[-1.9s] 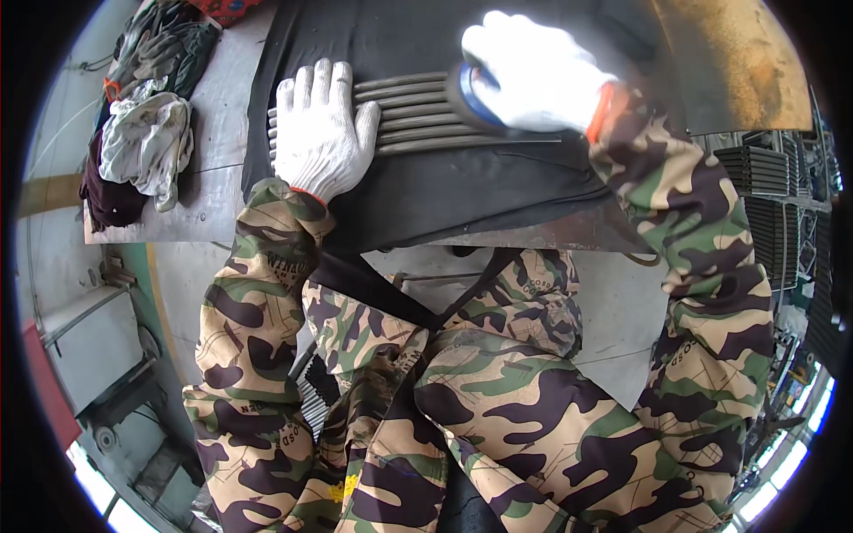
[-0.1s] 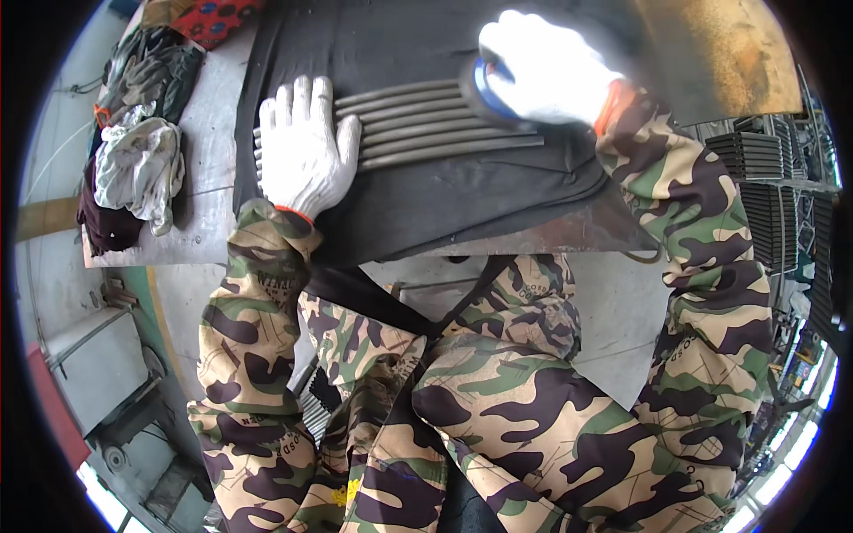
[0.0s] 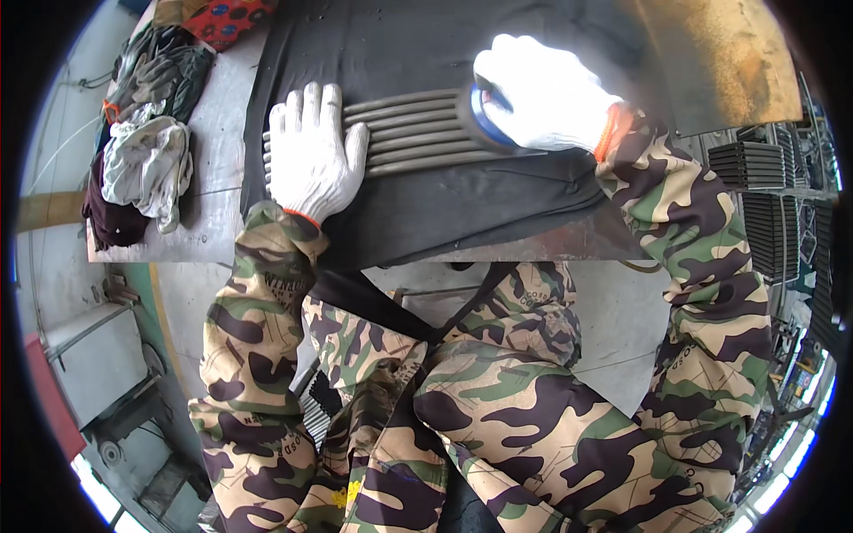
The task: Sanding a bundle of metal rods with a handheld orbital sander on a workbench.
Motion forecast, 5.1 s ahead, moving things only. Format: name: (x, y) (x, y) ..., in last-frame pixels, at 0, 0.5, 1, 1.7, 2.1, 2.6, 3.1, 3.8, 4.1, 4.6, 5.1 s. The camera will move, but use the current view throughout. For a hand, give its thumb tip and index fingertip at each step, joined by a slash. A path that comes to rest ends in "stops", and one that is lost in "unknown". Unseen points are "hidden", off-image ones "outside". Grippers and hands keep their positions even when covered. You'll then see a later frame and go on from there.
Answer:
blue handheld orbital sander: (501, 109) (479, 96) (489, 89) (503, 74) (504, 100) (495, 99) (482, 98) (508, 111) (501, 114) stops
bundle of metal rods: (405, 132) (402, 122) (405, 124) (403, 121) (405, 115) (405, 113) (405, 125) (409, 128) (408, 128) (409, 132) (405, 138)
left hand: (356, 124)/(329, 85) (361, 101)/(337, 68) (368, 98)/(343, 67) (357, 100)/(337, 68) (347, 96)/(330, 65) (349, 94)/(335, 67) (360, 107)/(337, 73) (356, 117)/(334, 83) (355, 122)/(333, 85) (353, 131)/(332, 92) (360, 139)/(337, 97)
right hand: (493, 89)/(489, 69) (468, 63)/(465, 47) (478, 63)/(486, 45) (493, 54)/(499, 37) (496, 75)/(499, 57) (486, 71)/(490, 56) (468, 68)/(475, 52) (499, 89)/(503, 71) (494, 89)/(495, 70) (491, 94)/(481, 74) (485, 90)/(484, 72)

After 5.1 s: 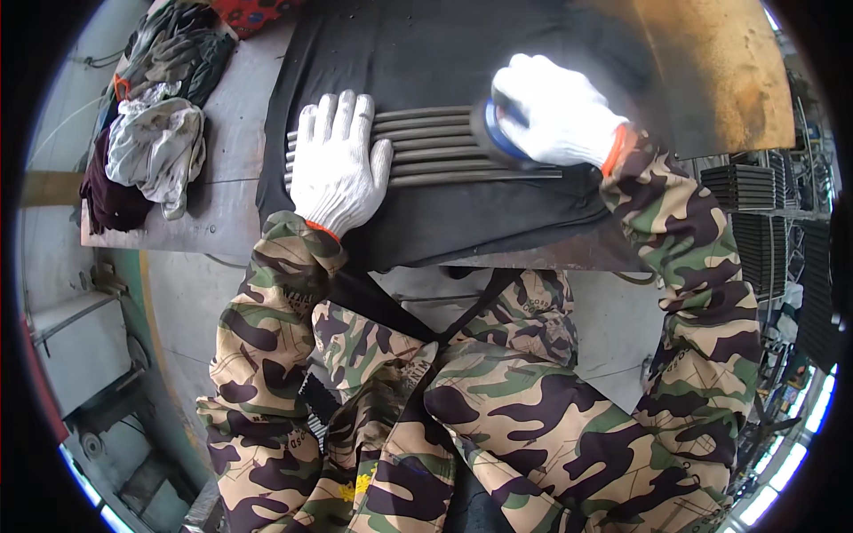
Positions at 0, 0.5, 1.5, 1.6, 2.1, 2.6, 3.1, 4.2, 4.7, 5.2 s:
blue handheld orbital sander: (513, 128) (474, 121) (455, 116) (449, 141) (477, 100) (501, 125) (508, 138) (436, 144) (472, 128) (486, 119)
bundle of metal rods: (424, 145) (423, 152) (419, 144) (408, 144) (430, 144) (424, 145) (420, 152) (394, 153) (417, 145) (412, 134)
left hand: (381, 142)/(362, 100) (387, 141)/(372, 100) (379, 123)/(366, 85) (378, 121)/(364, 84) (383, 129)/(366, 89) (375, 133)/(358, 92) (374, 150)/(357, 105) (367, 133)/(349, 97) (387, 130)/(367, 88) (374, 88)/(339, 57)
right hand: (505, 106)/(505, 89) (464, 98)/(465, 84) (438, 103)/(432, 83) (437, 116)/(434, 96) (457, 80)/(454, 64) (489, 92)/(482, 77) (504, 112)/(503, 98) (421, 121)/(422, 101) (456, 112)/(457, 94) (478, 102)/(477, 84)

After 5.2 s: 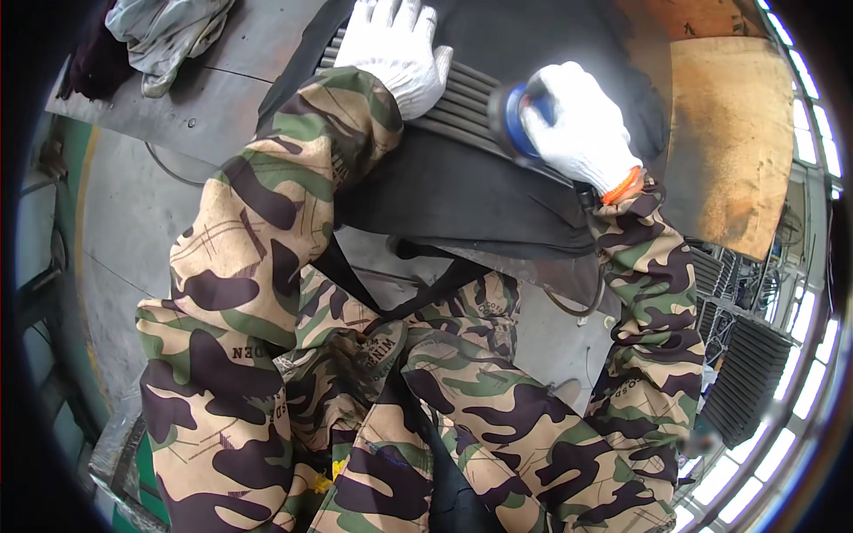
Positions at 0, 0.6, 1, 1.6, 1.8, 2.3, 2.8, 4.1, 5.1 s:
blue handheld orbital sander: (529, 123) (543, 135) (560, 144) (551, 151) (554, 149) (550, 155) (548, 156) (534, 152) (510, 147)
bundle of metal rods: (453, 104) (456, 112) (450, 114) (445, 113) (447, 113) (444, 119) (443, 133) stops
left hand: (443, 46)/(427, 3) (432, 62)/(419, 18) (426, 69)/(410, 23) (398, 58)/(399, 21) (397, 64)/(397, 23) (395, 78)/(388, 33) (390, 107)/(383, 54) (412, 101)/(404, 47) (421, 101)/(417, 51)
right hand: (531, 105)/(536, 90) (548, 119)/(551, 104) (562, 130)/(565, 115) (556, 135)/(565, 121) (559, 133)/(568, 119) (555, 137)/(563, 122) (552, 142)/(555, 123) (538, 139)/(540, 124) (511, 134)/(515, 121)

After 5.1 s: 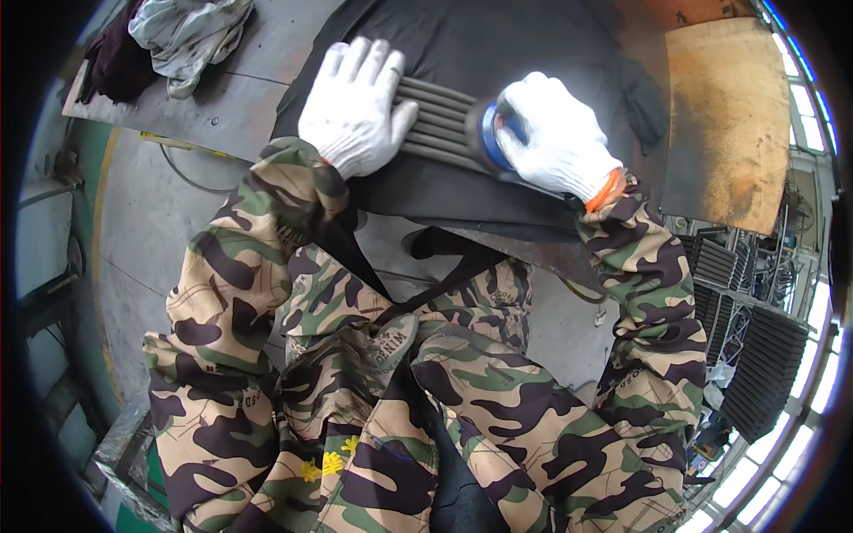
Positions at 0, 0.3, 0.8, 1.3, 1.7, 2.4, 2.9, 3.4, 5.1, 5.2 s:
blue handheld orbital sander: (505, 136) (478, 121) (466, 126) (471, 117) (531, 132) (547, 139) (544, 141) (540, 141) (476, 137) (471, 136)
bundle of metal rods: (440, 124) (426, 120) (418, 114) (420, 121) (438, 119) (433, 117) (434, 106) (422, 125) stops
left hand: (412, 95)/(402, 45) (395, 93)/(380, 46) (396, 82)/(379, 36) (384, 87)/(376, 41) (384, 72)/(377, 36) (374, 71)/(366, 27) (371, 57)/(363, 21) (349, 96)/(340, 48) (387, 86)/(379, 41) (385, 88)/(377, 43)
right hand: (506, 123)/(508, 108) (477, 106)/(480, 90) (467, 110)/(469, 93) (469, 93)/(473, 72) (533, 112)/(541, 102) (549, 122)/(556, 110) (550, 124)/(555, 114) (545, 123)/(552, 113) (475, 117)/(474, 94) (470, 116)/(470, 93)

